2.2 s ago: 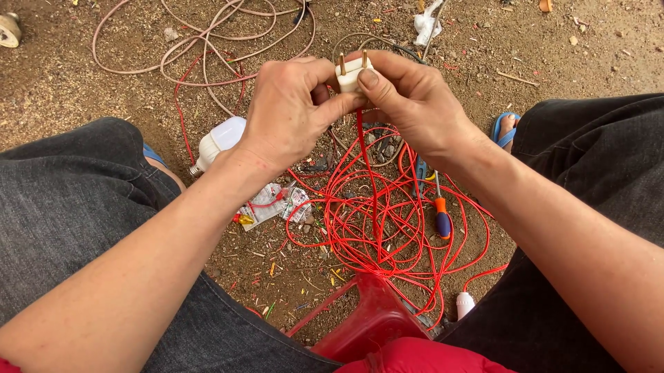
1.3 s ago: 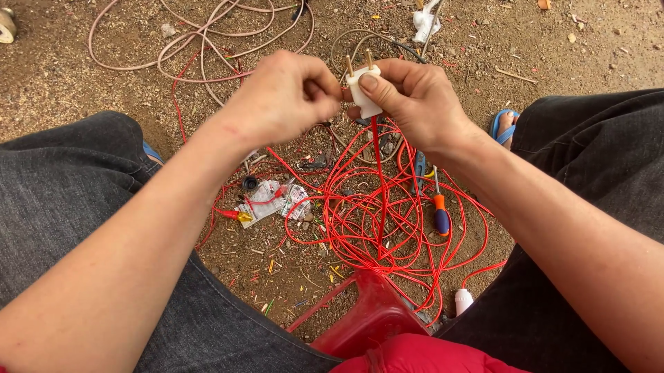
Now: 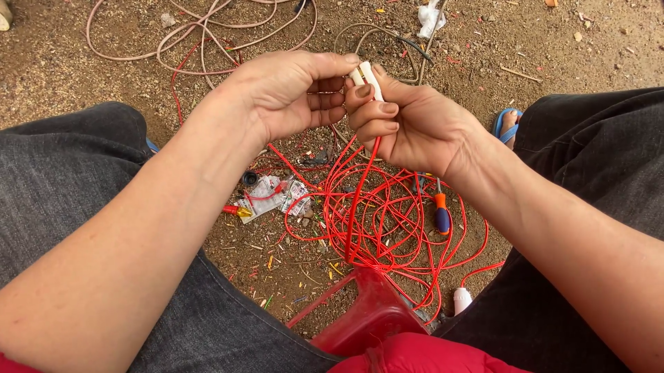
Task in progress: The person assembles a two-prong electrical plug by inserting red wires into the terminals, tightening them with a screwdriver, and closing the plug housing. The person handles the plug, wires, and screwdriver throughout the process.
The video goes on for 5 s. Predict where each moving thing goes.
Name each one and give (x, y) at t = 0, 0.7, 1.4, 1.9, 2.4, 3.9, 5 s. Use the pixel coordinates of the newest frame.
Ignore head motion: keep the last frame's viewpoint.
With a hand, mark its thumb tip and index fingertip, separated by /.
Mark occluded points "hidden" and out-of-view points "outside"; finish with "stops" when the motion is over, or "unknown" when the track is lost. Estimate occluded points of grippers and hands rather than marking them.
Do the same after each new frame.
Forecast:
white plug housing half: (371, 81) (380, 74) (378, 84) (372, 102) (371, 96) (352, 104) (358, 95)
white plug housing half: (358, 79) (367, 74) (365, 88) (355, 99) (355, 95) hidden hidden
red wire with brass prongs: (356, 202) (359, 199) (371, 200) (370, 203) (369, 202) (393, 203) (382, 199)
left hand: (360, 64)/(357, 68) (362, 47)/(352, 54) (363, 62)/(356, 63) (356, 77)/(349, 75) (354, 77)/(350, 78) (355, 71)/(354, 67) (345, 51)/(347, 70)
right hand: (366, 71)/(359, 82) (371, 76)/(357, 77) (366, 94)/(354, 94) (363, 85)/(349, 101) (364, 80)/(350, 91) (352, 84)/(347, 101) (365, 70)/(351, 61)

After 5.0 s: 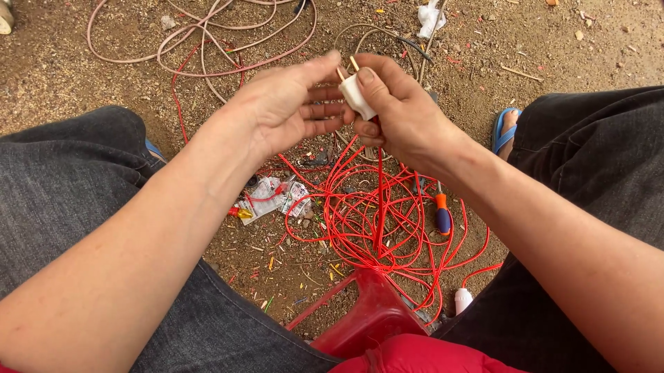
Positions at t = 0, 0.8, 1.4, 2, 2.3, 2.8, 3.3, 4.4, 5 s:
white plug housing half: (356, 97) (359, 93) (373, 55) (371, 62) (372, 64) (369, 68) (367, 72) (376, 96) (397, 81)
white plug housing half: hidden hidden (350, 91) (350, 91) (354, 97) (350, 103) (349, 106) (345, 99) (353, 94)
left hand: (342, 54)/(344, 73) (353, 67)/(348, 68) (346, 59)/(339, 59) (348, 57)/(346, 57) (355, 64)/(350, 66) (354, 71)/(355, 73) (354, 75)/(352, 76) (355, 62)/(347, 66) (358, 59)/(352, 60)
right hand: (362, 73)/(349, 64) (333, 107)/(353, 75) (368, 62)/(369, 79) (365, 72)/(368, 82) (365, 74)/(370, 86) (366, 76)/(370, 89) (363, 81)/(368, 92) (367, 84)/(367, 84) (358, 79)/(363, 79)

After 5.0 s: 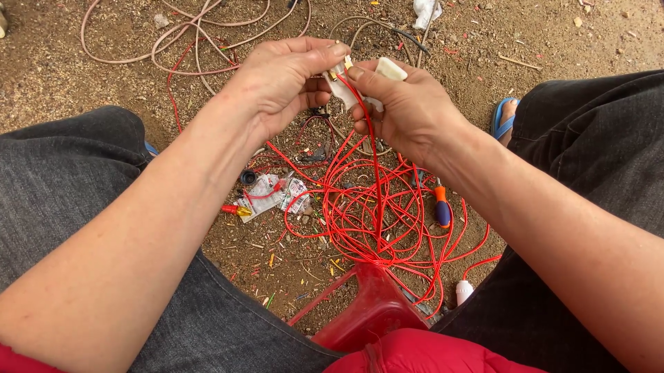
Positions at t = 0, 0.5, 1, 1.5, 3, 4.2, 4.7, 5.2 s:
white plug housing half: (389, 72) (397, 68) (395, 62) (399, 60) (391, 65) (386, 88) (391, 144) (383, 158)
white plug housing half: (344, 86) (353, 81) (356, 79) (357, 77) (351, 77) (351, 104) (342, 127) (340, 146)
red wire with brass prongs: (378, 197) (378, 196) (378, 195) (378, 195) (365, 196) (352, 200) (353, 210) (357, 233)
left hand: (348, 50)/(343, 51) (354, 72)/(345, 62) (355, 61)/(351, 59) (352, 57)/(354, 60) (347, 57)/(345, 61) (349, 88)/(353, 87) (337, 112)/(338, 114) (339, 134)/(335, 133)
right hand: (349, 71)/(355, 71) (360, 66)/(363, 66) (361, 65)/(364, 55) (362, 58)/(365, 51) (359, 57)/(363, 55) (356, 92)/(356, 92) (366, 113)/(364, 123) (348, 166)/(351, 156)

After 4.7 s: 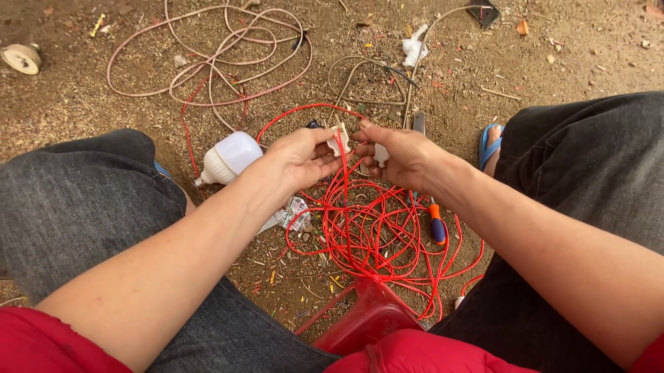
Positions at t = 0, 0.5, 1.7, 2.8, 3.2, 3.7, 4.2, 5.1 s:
white plug housing half: (381, 154) (373, 163) (382, 164) (378, 158) (379, 159) (380, 158) (378, 159) (74, 199)
white plug housing half: (338, 142) (336, 156) (327, 168) (381, 218) (367, 197) (365, 194) (365, 195) (64, 292)
red wire with brass prongs: (349, 216) (353, 236) (360, 240) (393, 256) (399, 249) (399, 251) (400, 251) (355, 232)
left hand: (334, 128)/(335, 132) (335, 146)/(332, 147) (324, 174)/(321, 157) (375, 190)/(384, 187) (380, 187)/(375, 178) (378, 183)/(381, 172) (374, 183)/(379, 179) (86, 235)/(105, 222)
right hand: (358, 127)/(357, 138) (344, 173)/(346, 166) (348, 174)/(353, 165) (350, 164)/(351, 159) (350, 162)/(352, 159) (352, 161)/(354, 158) (349, 162)/(350, 161) (364, 160)/(365, 160)

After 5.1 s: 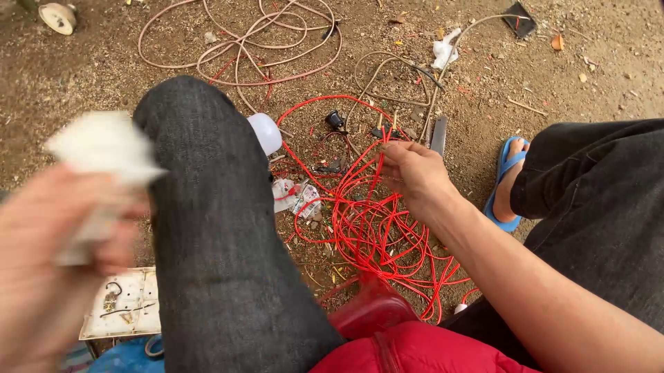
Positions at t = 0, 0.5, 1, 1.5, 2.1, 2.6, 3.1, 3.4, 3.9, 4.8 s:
white plug housing half: (106, 147) (131, 336) (140, 330) (130, 296) stops
white plug housing half: (88, 233) (128, 344) (135, 335) (119, 300) stops
red wire with brass prongs: (368, 220) (363, 210) (362, 208) (362, 209) (364, 208) (361, 207) (359, 210) stops
left hand: (116, 181)/(133, 173) (131, 318)/(148, 323) (128, 324)/(142, 326) (123, 302)/(116, 313) (157, 318)/(164, 314) (152, 312)/(157, 307) (151, 331)/(154, 329) (139, 336)/(141, 334) (175, 319)/(174, 319) unknown
right hand: (386, 149)/(387, 149) (380, 145)/(383, 147) (378, 152)/(379, 150) (377, 153)/(376, 153) (377, 153)/(376, 153) (375, 154)/(372, 153) (372, 159)/(374, 159) (368, 161)/(371, 159) stops

